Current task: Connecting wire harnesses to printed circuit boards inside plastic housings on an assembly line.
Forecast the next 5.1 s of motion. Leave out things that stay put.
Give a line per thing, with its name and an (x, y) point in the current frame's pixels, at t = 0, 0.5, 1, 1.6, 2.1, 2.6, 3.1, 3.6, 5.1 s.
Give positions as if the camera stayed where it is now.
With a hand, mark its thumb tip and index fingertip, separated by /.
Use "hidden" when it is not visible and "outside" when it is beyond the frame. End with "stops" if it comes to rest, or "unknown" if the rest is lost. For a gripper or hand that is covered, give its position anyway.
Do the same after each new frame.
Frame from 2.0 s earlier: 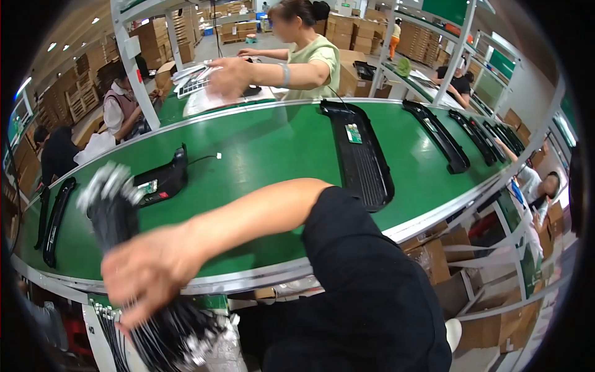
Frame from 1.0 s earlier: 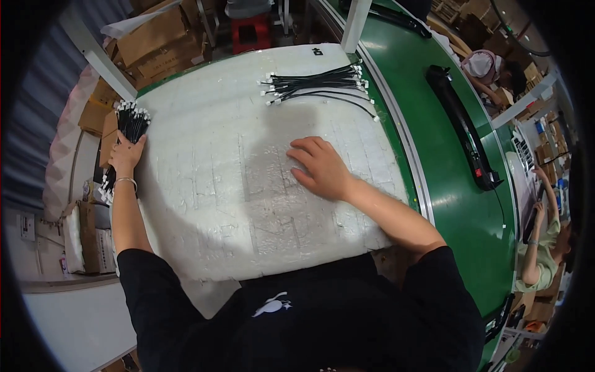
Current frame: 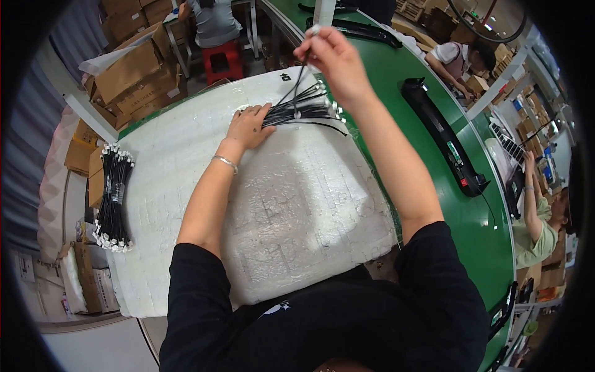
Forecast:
black wire with white connectors: (301, 74) (324, 166) (334, 154) (385, 97) (433, 120) (415, 160) (348, 160) (334, 159) (346, 162)
black plastic housing with circuit board: hidden hidden (398, 50) (399, 71) (422, 77) (379, 175) (271, 205) (266, 205) (277, 184)
left hand: (273, 128)/(268, 105) (274, 126)/(278, 108) (262, 123)/(265, 109) (262, 124)/(268, 107) (273, 109)/(269, 80) (251, 231)/(260, 211) (299, 197)/(298, 195) (303, 174)/(302, 190) (267, 214)/(267, 174)
right hand: (310, 39)/(302, 36) (284, 162)/(279, 152) (295, 135)/(296, 129) (359, 76)/(361, 76) (394, 115)/(408, 110) (393, 186)/(388, 173) (322, 175)/(312, 164) (310, 175)/(308, 172) (307, 229)/(307, 214)

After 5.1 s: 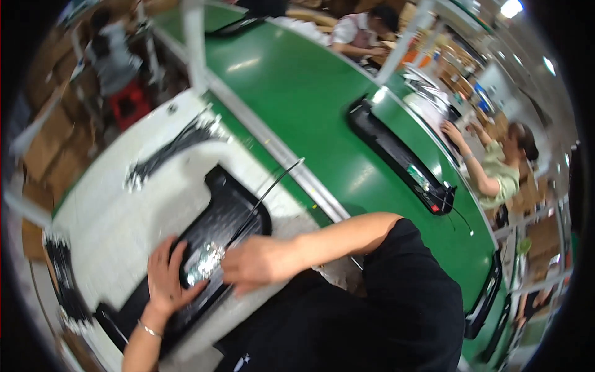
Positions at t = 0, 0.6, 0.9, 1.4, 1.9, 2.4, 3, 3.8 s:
black wire with white connectors: (259, 202) (393, 112) (381, 79) (392, 103) stops
black plastic housing with circuit board: (186, 270) (283, 114) (321, 59) (308, 59) (343, 87) stops
black wire with white connectors: hidden hidden hidden hidden hidden (169, 141) (169, 168) (211, 178)
left hand: (201, 282)/(182, 243) (154, 235)/(125, 186) (194, 233)/(180, 200) (200, 232)/(185, 209) (199, 231)/(185, 204) (198, 225)/(189, 203) (127, 197)/(137, 189) (160, 206)/(162, 204)
right hand: (244, 293)/(237, 277) (326, 154)/(330, 142) (334, 87)/(339, 78) (311, 72)/(313, 64) (175, 159)/(174, 152) (176, 139)/(176, 135) (174, 173)/(169, 171) (171, 207)/(177, 202)

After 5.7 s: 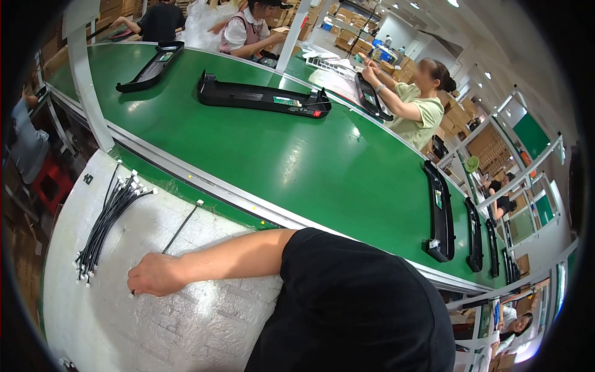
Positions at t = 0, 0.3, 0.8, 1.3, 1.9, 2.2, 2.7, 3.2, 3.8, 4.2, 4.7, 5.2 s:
black wire with white connectors: (167, 247) (166, 247) (165, 247) (168, 245) (185, 105) (188, 95) (216, 135) (216, 176) (196, 242) (195, 236) stops
black plastic housing with circuit board: (152, 69) (152, 69) (152, 69) (152, 69) (152, 69) (133, 73) (117, 91) (140, 327) outside (172, 371) (164, 363) (156, 359)
right hand: (139, 295)/(140, 289) (138, 295)/(138, 289) (139, 296)/(138, 289) (140, 295)/(141, 287) (159, 112)/(161, 111) (167, 94)/(167, 86) (191, 179)/(187, 172) (180, 202)/(172, 186) (183, 273)/(178, 267) (190, 280)/(187, 275) (193, 273)/(191, 274) (192, 274)/(188, 276)

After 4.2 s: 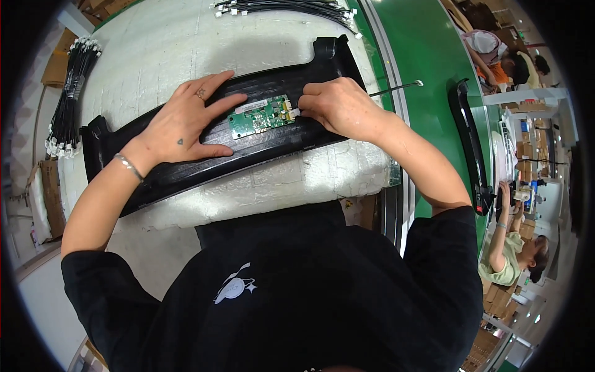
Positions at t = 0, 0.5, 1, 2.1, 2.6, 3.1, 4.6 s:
black plastic housing with circuit board: (218, 128) (220, 118) (217, 107) (495, 67) (492, 31) (492, 31) hidden
black plastic housing with circuit board: hidden hidden hidden outside outside outside (214, 135)
left hand: (222, 145)/(239, 91) (224, 143)/(239, 95) (224, 137)/(239, 89) (266, 112)/(278, 78) (266, 123)/(271, 94) (269, 123)/(274, 96) (253, 190)/(246, 192)
right hand: (310, 112)/(314, 107) (319, 112)/(317, 110) (317, 111)/(313, 108) (491, 119)/(498, 122) (453, 50)/(465, 43) outside (225, 2)/(225, 1)

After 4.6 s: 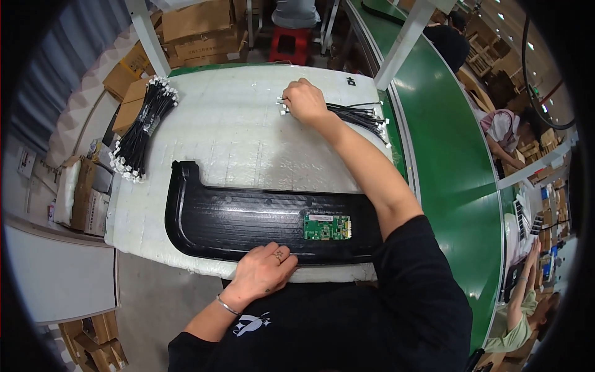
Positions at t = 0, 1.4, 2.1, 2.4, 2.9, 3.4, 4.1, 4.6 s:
black plastic housing with circuit board: (279, 223) (297, 225) (336, 217) (428, 163) (452, 141) (458, 145) stops
black wire with white connectors: (335, 110) (400, 219) (432, 221) (485, 236) (496, 198) stops
black wire with white connectors: hidden hidden hidden hidden hidden (332, 109) (360, 143) (340, 159)
left hand: (292, 266)/(287, 266) (298, 237)/(313, 202) (294, 236)/(313, 195) (307, 195)/(325, 151) (315, 199)/(326, 170) (339, 190)/(341, 168) (305, 123)/(312, 129) (294, 132)/(296, 134)
right hand: (288, 99)/(289, 97) (361, 236)/(364, 234) (369, 264)/(373, 260) (443, 237)/(451, 238) (437, 145)/(452, 140) (313, 104)/(311, 99) (360, 146)/(358, 140) (299, 148)/(302, 147)

